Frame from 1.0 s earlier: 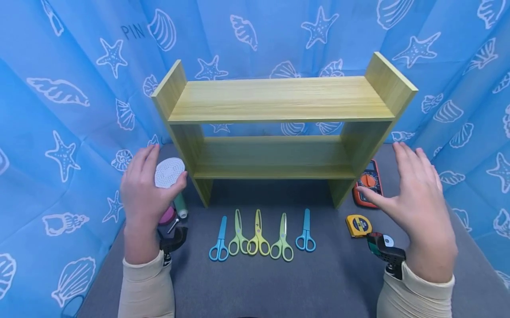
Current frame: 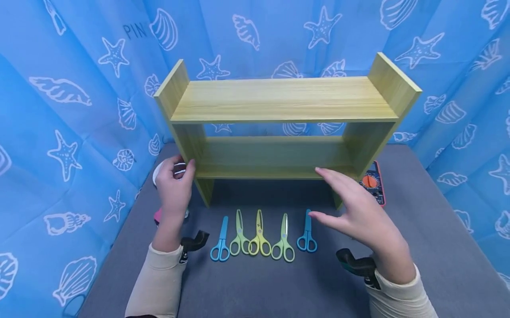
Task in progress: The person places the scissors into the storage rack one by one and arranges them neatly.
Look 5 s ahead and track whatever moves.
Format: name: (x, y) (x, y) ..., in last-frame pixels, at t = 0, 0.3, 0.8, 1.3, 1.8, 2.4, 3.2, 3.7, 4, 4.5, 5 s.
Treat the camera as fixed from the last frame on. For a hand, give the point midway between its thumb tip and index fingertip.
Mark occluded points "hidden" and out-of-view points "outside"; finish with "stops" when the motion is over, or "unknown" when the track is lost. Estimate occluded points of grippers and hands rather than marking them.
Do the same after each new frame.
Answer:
blue scissors with blade cover: (308, 235) (308, 235) (308, 235) (308, 235) (307, 234) (320, 229) (351, 202) (332, 151) (288, 103) (208, 92) (189, 103)
right hand: (318, 194) (305, 199) (302, 216) (310, 230) (318, 244) (335, 239) (372, 215) (352, 163) (306, 113) (227, 99) (207, 107)

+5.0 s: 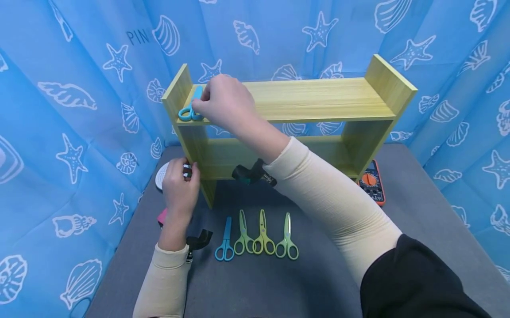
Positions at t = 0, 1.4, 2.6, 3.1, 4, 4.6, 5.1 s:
light green scissors: (287, 240) (287, 240) (290, 239) (311, 223) (346, 136) (254, 87) (222, 104)
right hand: (212, 108) (325, 213) (302, 245) (327, 233) (364, 148) (273, 91) (241, 105)

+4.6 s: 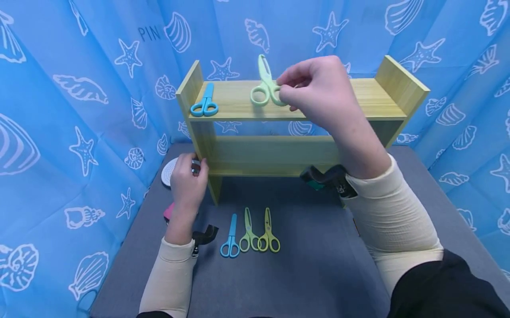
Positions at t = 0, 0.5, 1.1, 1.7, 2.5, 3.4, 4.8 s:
light green scissors: (268, 84) (234, 101) stops
yellow scissors: (269, 234) (269, 234) (269, 234) (269, 234) (269, 234) (269, 234) (331, 200)
right hand: (287, 89) (253, 103) (269, 104) (290, 152) (296, 206) (282, 244) (350, 212)

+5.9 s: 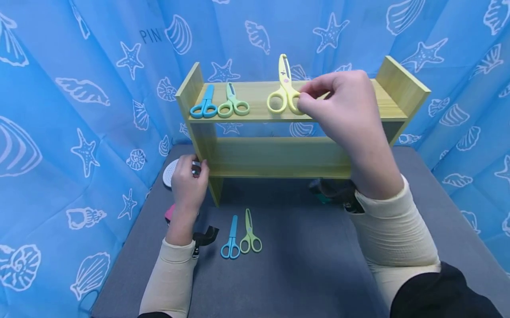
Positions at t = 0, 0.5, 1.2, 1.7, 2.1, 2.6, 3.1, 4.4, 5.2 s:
yellow scissors: (286, 88) (268, 102) stops
light green scissors: (250, 234) (250, 234) (250, 234) (250, 234) (250, 234) (250, 234) (250, 235) (295, 233) (346, 194)
right hand: (307, 99) (287, 104) (314, 112) (326, 165) (299, 202) (269, 230) (261, 242) (312, 243) (364, 206)

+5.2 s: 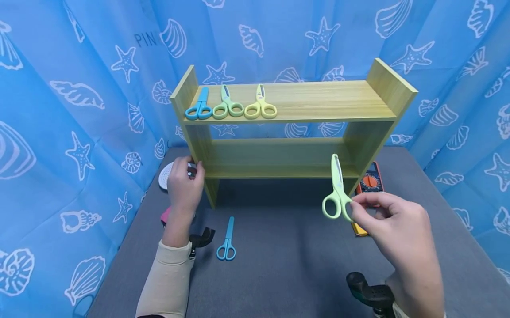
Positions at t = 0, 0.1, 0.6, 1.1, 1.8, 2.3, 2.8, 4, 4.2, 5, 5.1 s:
light green scissors: (339, 192) (342, 182) (323, 115) (292, 101) stops
blue scissors with blade cover: (228, 241) (228, 241) (228, 241) (228, 241) (228, 241) (228, 241) (228, 241) (247, 244) (258, 244) (322, 220) (329, 213)
right hand: (356, 203) (360, 194) (343, 125) (311, 103) (327, 133) (310, 186) (268, 226) (262, 252) (273, 253) (335, 230) (342, 224)

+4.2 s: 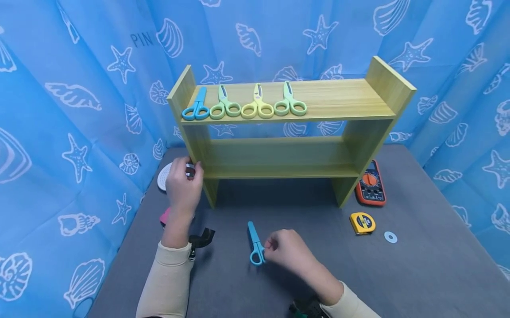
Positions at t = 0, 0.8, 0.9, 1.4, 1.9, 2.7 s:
blue scissors with blade cover: (257, 245) (321, 219) (328, 213) (357, 170) (345, 104) (317, 100)
right hand: (273, 253) (334, 230) (342, 224) (372, 184) (358, 115) (345, 97)

